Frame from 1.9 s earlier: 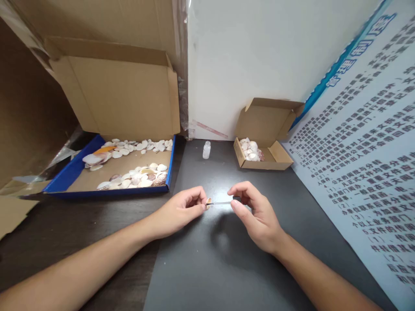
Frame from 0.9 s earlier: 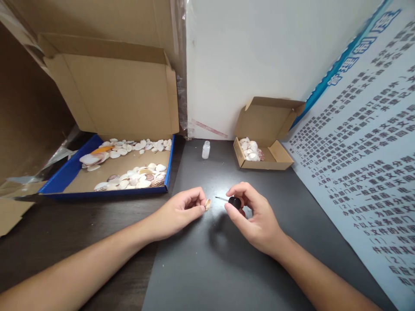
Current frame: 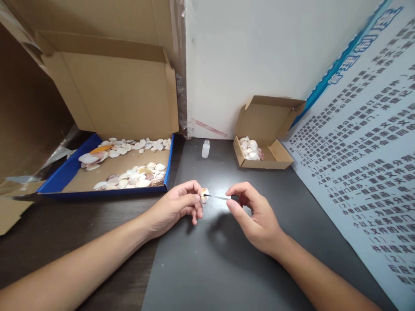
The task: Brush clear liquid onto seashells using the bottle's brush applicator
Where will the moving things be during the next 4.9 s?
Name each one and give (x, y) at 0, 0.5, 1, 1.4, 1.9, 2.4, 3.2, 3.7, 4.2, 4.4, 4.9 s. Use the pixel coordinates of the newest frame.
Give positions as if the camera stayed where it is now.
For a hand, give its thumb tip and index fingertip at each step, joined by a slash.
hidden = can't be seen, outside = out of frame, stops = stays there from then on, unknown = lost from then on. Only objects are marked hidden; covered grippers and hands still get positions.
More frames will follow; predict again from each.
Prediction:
black bottle cap with brush applicator: (228, 199) (234, 193) (232, 195) (230, 198) (230, 199) (228, 200) (229, 198) (228, 200) (230, 200) (229, 203) (228, 203)
right hand: (228, 201)/(226, 199) (230, 195)/(233, 193) (231, 197)/(233, 192) (231, 198)/(230, 197) (230, 200)/(230, 197) (227, 201)/(228, 197) (230, 199)/(230, 197) (229, 200)/(229, 196) (227, 204)/(229, 198) stops

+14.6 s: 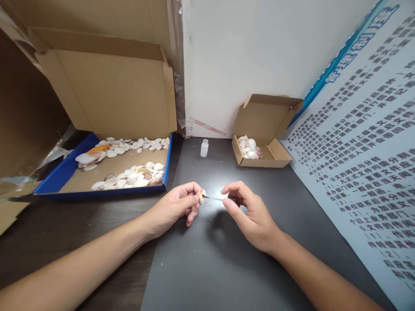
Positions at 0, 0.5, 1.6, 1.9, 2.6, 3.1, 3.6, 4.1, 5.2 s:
small cream and orange seashell: (202, 196) (202, 196) (203, 199) (203, 199) (201, 199) (200, 202) stops
left hand: (207, 196)/(200, 200) (205, 197)/(199, 199) (205, 199)/(201, 202) (205, 200)/(200, 203) (203, 199)/(200, 202) (201, 203)/(197, 205) (201, 203)/(197, 205) (200, 205)/(197, 206) (205, 205)/(199, 209)
right hand: (224, 202)/(223, 198) (220, 209)/(220, 201) (224, 203)/(225, 199) (224, 203)/(224, 200) (226, 206)/(229, 202) stops

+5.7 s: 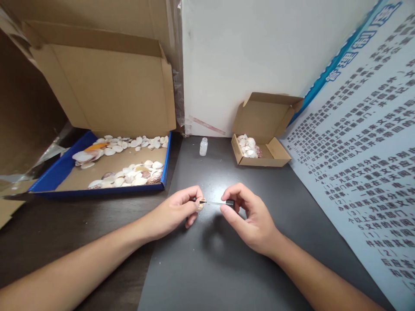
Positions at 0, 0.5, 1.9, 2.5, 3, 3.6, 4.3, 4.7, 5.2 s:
small cream and orange seashell: (200, 204) (202, 202) (201, 202) (204, 201) (203, 200) (201, 194) stops
left hand: (204, 205)/(198, 208) (203, 206)/(199, 206) (201, 205)/(197, 205) (203, 203)/(200, 204) (202, 201)/(199, 202) (202, 193)/(198, 196) (203, 197)/(197, 198) (202, 200)/(192, 199) (202, 200)/(193, 198)

